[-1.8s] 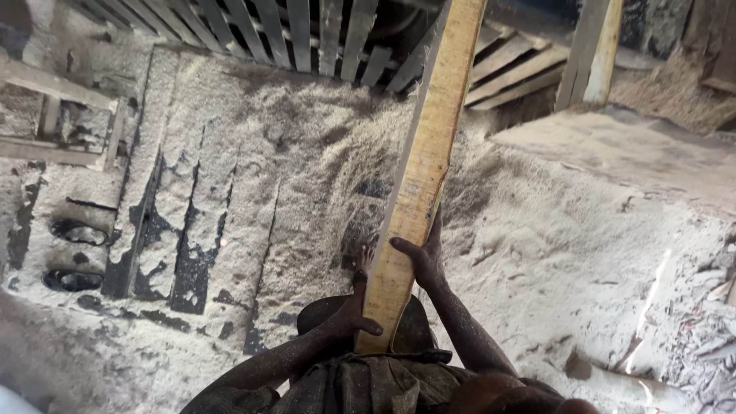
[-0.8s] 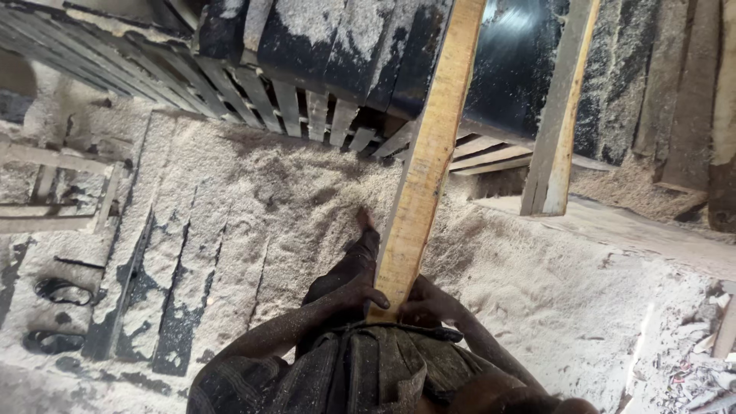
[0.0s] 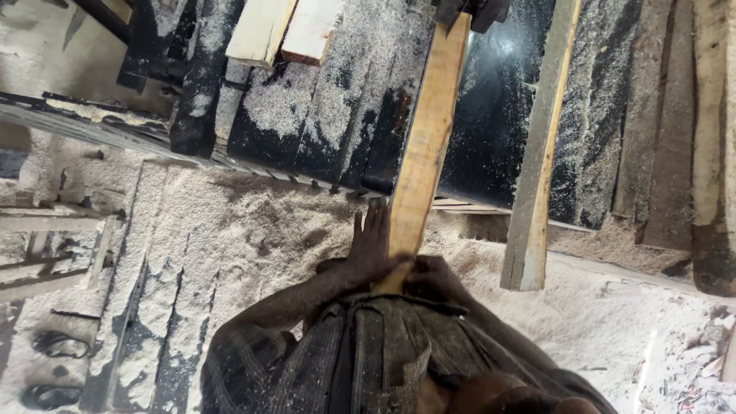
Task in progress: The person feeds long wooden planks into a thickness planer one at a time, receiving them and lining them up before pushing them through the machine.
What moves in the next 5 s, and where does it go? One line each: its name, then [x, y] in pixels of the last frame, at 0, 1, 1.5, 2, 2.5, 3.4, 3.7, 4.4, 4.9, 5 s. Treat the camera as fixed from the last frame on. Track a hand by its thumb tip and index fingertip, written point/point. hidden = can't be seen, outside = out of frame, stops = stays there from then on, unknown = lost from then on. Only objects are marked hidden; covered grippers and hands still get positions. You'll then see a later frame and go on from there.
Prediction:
yellow wooden plank: [428, 144] [413, 53] [461, 83] [510, 113] [560, 144] [560, 144] [560, 144] [539, 117] [443, 220] [427, 248]
thin grey plank with yellow edge: [543, 144] [502, 120] [415, 207] [382, 266] [389, 290] [411, 166] [427, 148] [433, 78] [402, 119] hidden
left hand: [412, 260]/[384, 206] [399, 138]/[379, 111] [387, 324]/[386, 300] outside/[367, 395] outside [405, 313]/[378, 250] [425, 252]/[401, 190] [448, 169]/[417, 119] [419, 327]/[411, 306] [401, 362]/[403, 340]
right hand: [408, 278]/[403, 270] [494, 123]/[534, 108] [379, 287]/[418, 261] [350, 381]/[391, 326] [352, 411]/[398, 355] [373, 240]/[419, 208] [411, 187]/[438, 168] [519, 148]/[535, 151] [414, 267]/[449, 254] [404, 304]/[429, 282]

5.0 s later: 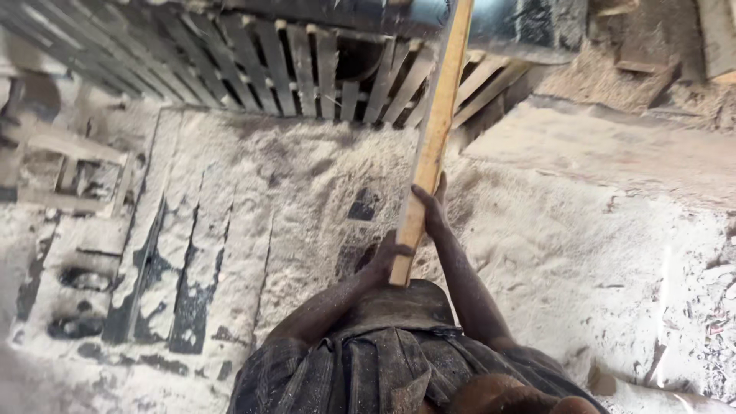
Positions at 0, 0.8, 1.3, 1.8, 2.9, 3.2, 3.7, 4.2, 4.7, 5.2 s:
yellow wooden plank: [434, 138] [382, 198] [395, 211] [389, 174] [414, 29] [428, 5] outside outside hidden hidden
knotty pale plank with dark bark end: hidden hidden [631, 49] [631, 49] [631, 49] [631, 49] [631, 49] [562, 41] [437, 128] [381, 212]
left hand: [411, 250]/[413, 235] [373, 328]/[369, 297] [376, 354]/[375, 311] [366, 321]/[371, 280] [393, 185]/[374, 129] [414, 142]/[386, 88] [431, 50]/outside [423, 72]/[399, 38] [420, 199]/[411, 181] [360, 334]/[359, 312]
right hand: [411, 190]/[437, 174] [375, 266]/[361, 261] [382, 287]/[374, 275] [375, 252]/[370, 237] [387, 119]/[417, 99] [402, 77]/[428, 55] [425, 40]/[433, 7] [544, 38]/[581, 28] [408, 164]/[446, 150] [342, 292]/[388, 256]

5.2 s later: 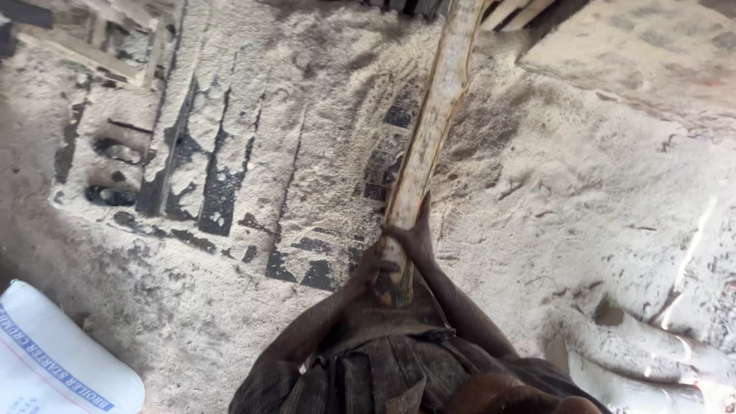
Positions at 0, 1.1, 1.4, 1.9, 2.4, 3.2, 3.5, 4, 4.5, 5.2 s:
knotty pale plank with dark bark end: [428, 144] [419, 123] [410, 114] [412, 66] [430, 13] outside outside outside hidden hidden
thick whitish wooden plank: outside outside outside outside outside outside outside outside outside [394, 155]
left hand: [398, 268]/[397, 247] [383, 265]/[384, 245] [381, 248]/[382, 226] [385, 201]/[391, 187] [404, 151]/[402, 127] [483, 2]/outside outside outside [421, 103]/[430, 90] [368, 284]/[372, 255]
right hand: [384, 224]/[434, 191] [371, 220]/[424, 178] [366, 201]/[419, 161] [374, 151]/[427, 115] [391, 98]/[442, 65] outside outside outside [457, 88]/[468, 79] [375, 198]/[407, 168]

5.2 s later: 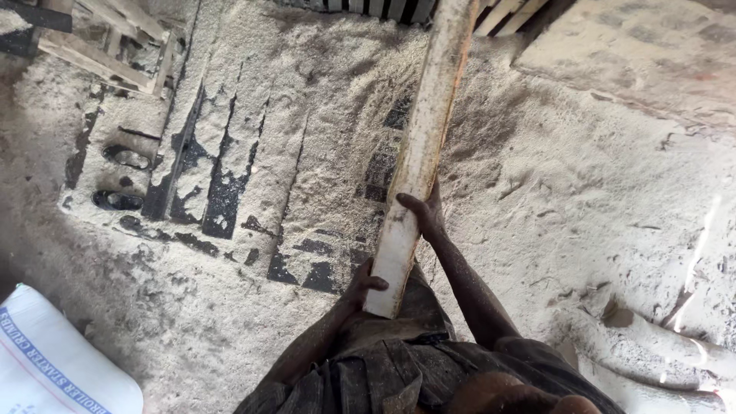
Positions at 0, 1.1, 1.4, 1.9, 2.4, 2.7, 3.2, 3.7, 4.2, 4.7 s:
knotty pale plank with dark bark end: hidden outside outside outside outside outside outside outside [457, 119] [428, 149]
thick whitish wooden plank: [423, 155] [459, 140] [461, 115] [480, 48] outside outside outside outside stops
left hand: [384, 286]/[387, 258] [408, 290]/[412, 256] [407, 265]/[415, 239] [457, 209]/[424, 130] [468, 151]/[438, 75] [484, 90]/[453, 10] outside [496, 42]/[487, 46] [412, 255]/[411, 233] [413, 284]/[401, 263]
right hand: [402, 196]/[434, 170] [435, 199]/[467, 165] [438, 171]/[476, 141] [458, 141]/[495, 100] [466, 130]/[498, 75] [480, 75]/[506, 28] [677, 9]/[716, 9] [496, 25]/[535, 20] [417, 163]/[465, 135] [401, 192]/[441, 149]

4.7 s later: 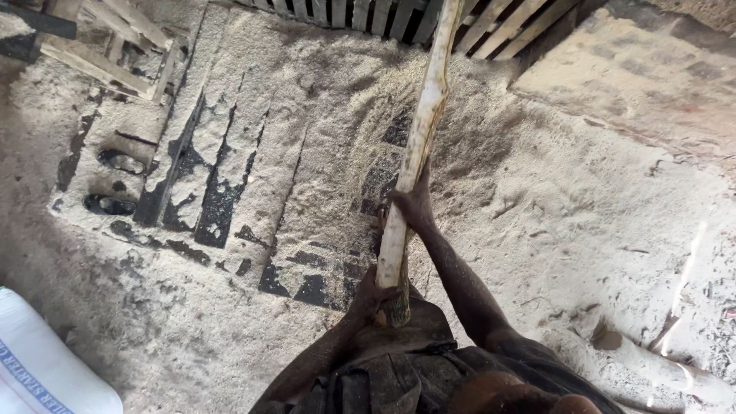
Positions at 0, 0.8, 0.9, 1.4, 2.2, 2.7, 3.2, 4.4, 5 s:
knotty pale plank with dark bark end: [417, 155] [433, 121] [432, 115] [437, 61] outside outside hidden hidden hidden
thick whitish wooden plank: [693, 6] [693, 6] [693, 6] [693, 6] [693, 6] outside [511, 1] [439, 116] [448, 98]
left hand: [401, 288]/[389, 268] [403, 267]/[396, 235] [404, 255]/[398, 225] [412, 190]/[407, 170] [474, 48]/outside outside [472, 65]/[470, 62] [403, 252]/[396, 231] [398, 258]/[412, 232]
right hand: [391, 194]/[431, 153] [401, 167]/[449, 126] [401, 155]/[451, 113] [405, 79]/[463, 41] outside [701, 30]/[695, 55] [475, 39]/[477, 45] [405, 154]/[453, 118] [410, 159]/[463, 126]

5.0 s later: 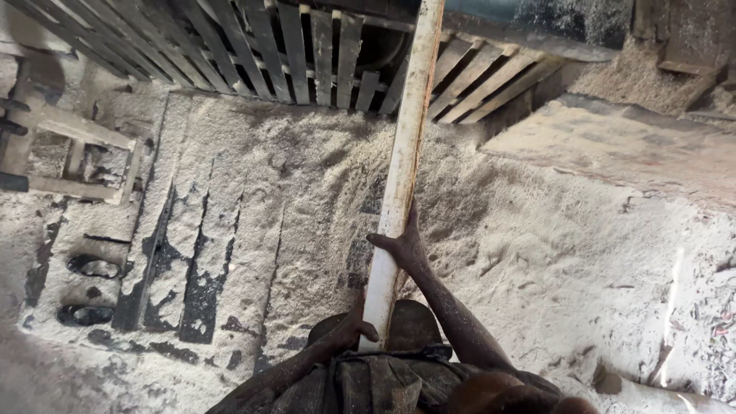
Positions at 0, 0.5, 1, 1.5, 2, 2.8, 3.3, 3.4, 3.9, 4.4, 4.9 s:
thick whitish wooden plank: [401, 173] [401, 117] [408, 74] [406, 93] [396, 83] outside outside outside outside [447, 39] [390, 163]
left hand: [372, 336]/[385, 304] [379, 265]/[368, 225] [401, 224]/[375, 169] [403, 192]/[376, 138] [405, 166]/[372, 113] [403, 68]/[381, 4] outside [396, 12]/outside [360, 136]/[346, 108] [325, 220]/[311, 223] [381, 268]/[369, 240]
right hand: [371, 240]/[417, 201] [369, 179]/[416, 144] [378, 141]/[417, 117] [394, 114]/[423, 93] [399, 161]/[405, 125] [400, 47]/[418, 5] outside [414, 11]/outside [452, 30]/[469, 22] [435, 54]/[430, 62] [363, 241]/[387, 211]

